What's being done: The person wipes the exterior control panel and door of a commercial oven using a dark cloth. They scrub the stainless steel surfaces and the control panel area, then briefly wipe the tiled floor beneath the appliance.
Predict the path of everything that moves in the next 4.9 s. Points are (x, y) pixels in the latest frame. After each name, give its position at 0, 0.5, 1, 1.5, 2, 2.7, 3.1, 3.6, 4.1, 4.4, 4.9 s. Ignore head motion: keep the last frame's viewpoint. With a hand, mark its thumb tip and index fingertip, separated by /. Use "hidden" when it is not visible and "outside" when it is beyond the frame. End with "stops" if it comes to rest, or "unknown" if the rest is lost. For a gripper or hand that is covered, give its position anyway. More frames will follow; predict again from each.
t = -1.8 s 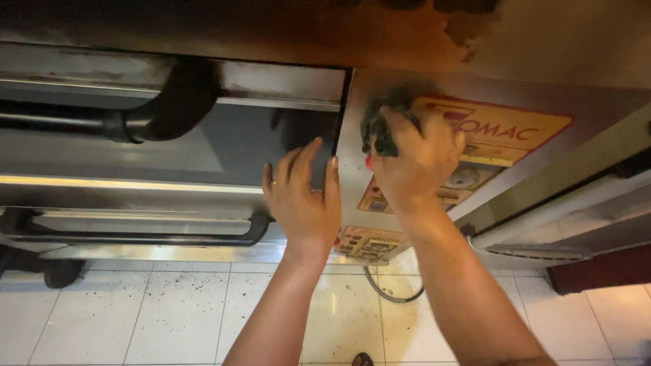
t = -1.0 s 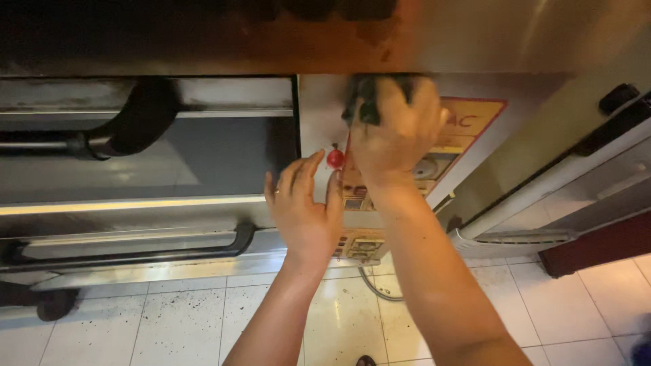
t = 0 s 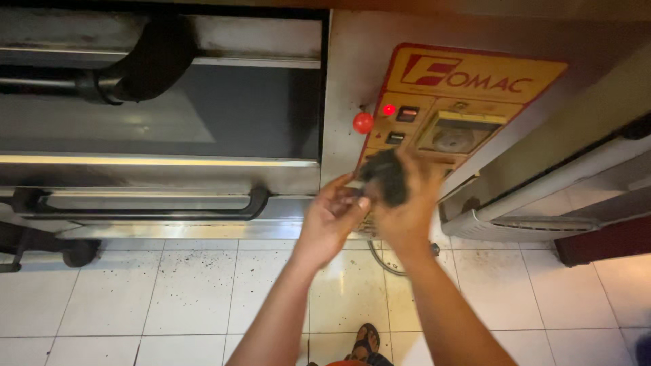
dark cloth: (384, 177) (341, 124) (354, 143) (346, 143) (349, 108) (398, 47) (360, 92) (420, 51) (456, 39) (628, 58) (357, 113)
left hand: (361, 198)/(350, 171) (349, 153)/(337, 125) (360, 160)/(352, 139) (352, 156)/(340, 139) (350, 128)/(351, 95) (383, 95)/(402, 45) (352, 109)/(370, 74) (414, 88)/(415, 40) (467, 84)/(473, 46) (623, 83)/(646, 49) (366, 144)/(363, 112)
right hand: (379, 183)/(405, 152) (368, 206)/(378, 162) (404, 217)/(407, 193) (397, 221)/(398, 196) (404, 232)/(405, 208) (385, 229)/(386, 207) (391, 230)/(390, 209) (393, 233)/(394, 214) (405, 241)/(405, 222) (425, 247)/(427, 231) (445, 265)/(446, 246)

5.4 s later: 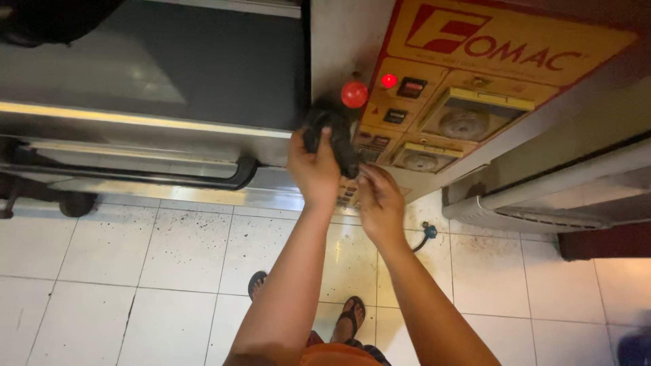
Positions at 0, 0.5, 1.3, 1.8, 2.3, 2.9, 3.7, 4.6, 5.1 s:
dark cloth: (332, 138) (328, 151) (324, 155) (331, 149) (348, 145) (366, 202) (409, 173) (413, 182) (448, 173)
left hand: (325, 133)/(315, 130) (322, 144)/(321, 151) (318, 143)/(321, 145) (327, 141)/(326, 147) (345, 137)/(342, 143) (354, 194)/(351, 194) (411, 176)/(415, 157) (408, 174)/(407, 157) (426, 196)/(419, 169)
right hand: (361, 183)/(362, 169) (333, 170)/(340, 154) (325, 156)/(332, 142) (336, 161)/(348, 156) (355, 157)/(369, 151) (388, 209)/(394, 204) (420, 197)/(417, 191) (417, 195)/(416, 189) (458, 184)/(465, 164)

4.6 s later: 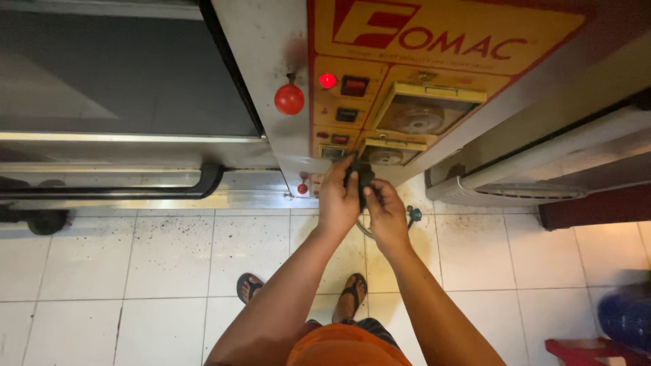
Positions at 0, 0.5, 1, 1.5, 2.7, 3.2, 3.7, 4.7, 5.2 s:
dark cloth: (361, 178) (390, 168) (376, 165) (355, 154) (431, 183) (422, 165) (421, 160) (522, 111) (475, 136)
left hand: (353, 170)/(351, 153) (370, 193)/(362, 165) (356, 198)/(354, 171) (333, 190)/(332, 172) (386, 174)/(377, 150) (386, 175)/(382, 152) (378, 190)/(373, 169) (306, 189)/(290, 163) (323, 199)/(309, 171)
right hand: (367, 191)/(367, 184) (400, 178)/(404, 157) (377, 180)/(385, 151) (349, 179)/(351, 144) (429, 184)/(451, 173) (411, 176)/(434, 162) (411, 175)/(437, 158) (503, 104)/(550, 113) (469, 144)/(511, 136)

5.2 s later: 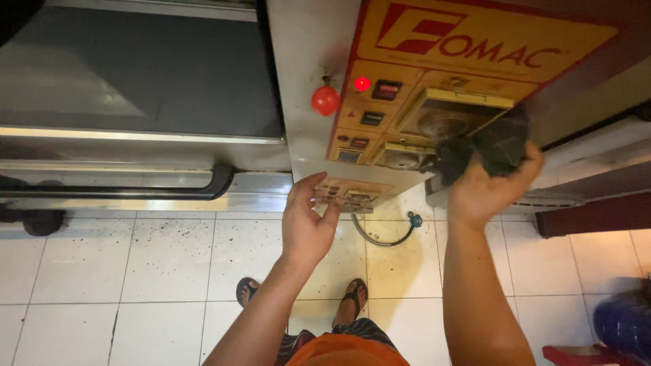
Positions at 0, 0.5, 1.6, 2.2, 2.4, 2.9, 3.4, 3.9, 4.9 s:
dark cloth: (490, 146) (586, 120) (307, 181) (285, 150) (285, 182) (264, 176) (349, 190) (360, 188) (389, 207)
left hand: (336, 201)/(324, 173) (427, 162)/(439, 116) (274, 203)/(254, 173) (248, 223)/(230, 198) (252, 218)/(233, 193) (229, 199)/(212, 178) (265, 209)/(257, 192) (273, 203)/(262, 187) (362, 210)/(351, 196)
right hand: (483, 154)/(526, 148) (551, 117)/(635, 109) (322, 193)/(316, 156) (286, 162)/(298, 147) (283, 176)/(295, 168) (276, 154)/(271, 156) (345, 179)/(339, 175) (356, 175)/(347, 171) (397, 191)/(388, 189)

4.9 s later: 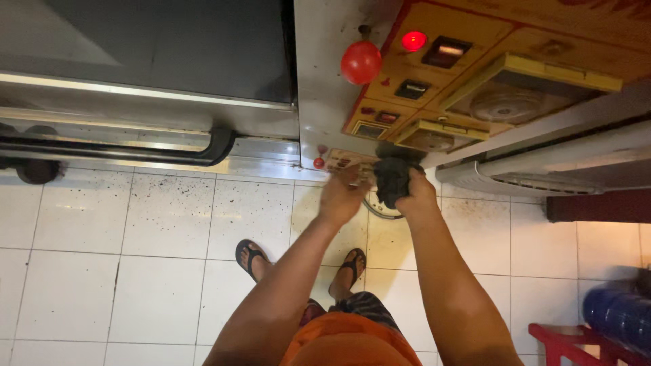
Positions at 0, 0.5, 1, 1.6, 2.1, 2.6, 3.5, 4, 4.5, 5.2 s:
dark cloth: (394, 180) (394, 185) (384, 165) (387, 158) (376, 166) (355, 155) (367, 148) (359, 150) (321, 116) (309, 117)
left hand: (368, 181)/(358, 165) (389, 169)/(386, 171) (369, 156)/(368, 163) (369, 152)/(367, 157) (358, 152)/(355, 157) (338, 144)/(337, 150) (352, 148)/(343, 151) (334, 144)/(325, 149) (307, 108)/(298, 112) (312, 95)/(294, 87)
right hand: (404, 164)/(395, 161) (409, 177)/(405, 170) (394, 171)/(393, 159) (401, 177)/(398, 163) (396, 169)/(386, 161) (379, 158)/(365, 155) (383, 157)/(369, 150) (384, 156)/(367, 153) (369, 156)/(346, 132) (418, 133)/(440, 68)

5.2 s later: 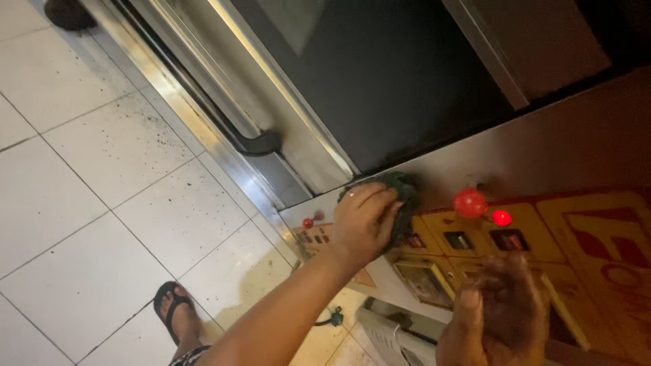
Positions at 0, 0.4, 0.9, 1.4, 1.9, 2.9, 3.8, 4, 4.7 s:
dark cloth: (395, 205) (437, 184) (434, 207) (543, 184) (549, 188) (454, 137) (366, 159) (359, 143) (303, 106)
red ball pull knob: (470, 202) (470, 202) (442, 248) (425, 247) (402, 227) (402, 227) (431, 179) (422, 180) hidden
left hand: (409, 195)/(406, 180) (442, 203)/(466, 184) (445, 199)/(456, 181) (514, 222)/(538, 215) (560, 172)/(578, 157) (453, 93)/(462, 73) (356, 140)/(362, 109) (351, 132)/(360, 106) (283, 95)/(274, 75)
right hand: (471, 285)/(512, 258) (479, 241)/(512, 220) (422, 254)/(452, 229) (417, 262)/(437, 236) (422, 269)/(468, 241) (494, 291)/(516, 282) (420, 180)/(432, 181) (394, 187)/(418, 186) (266, 105)/(284, 77)

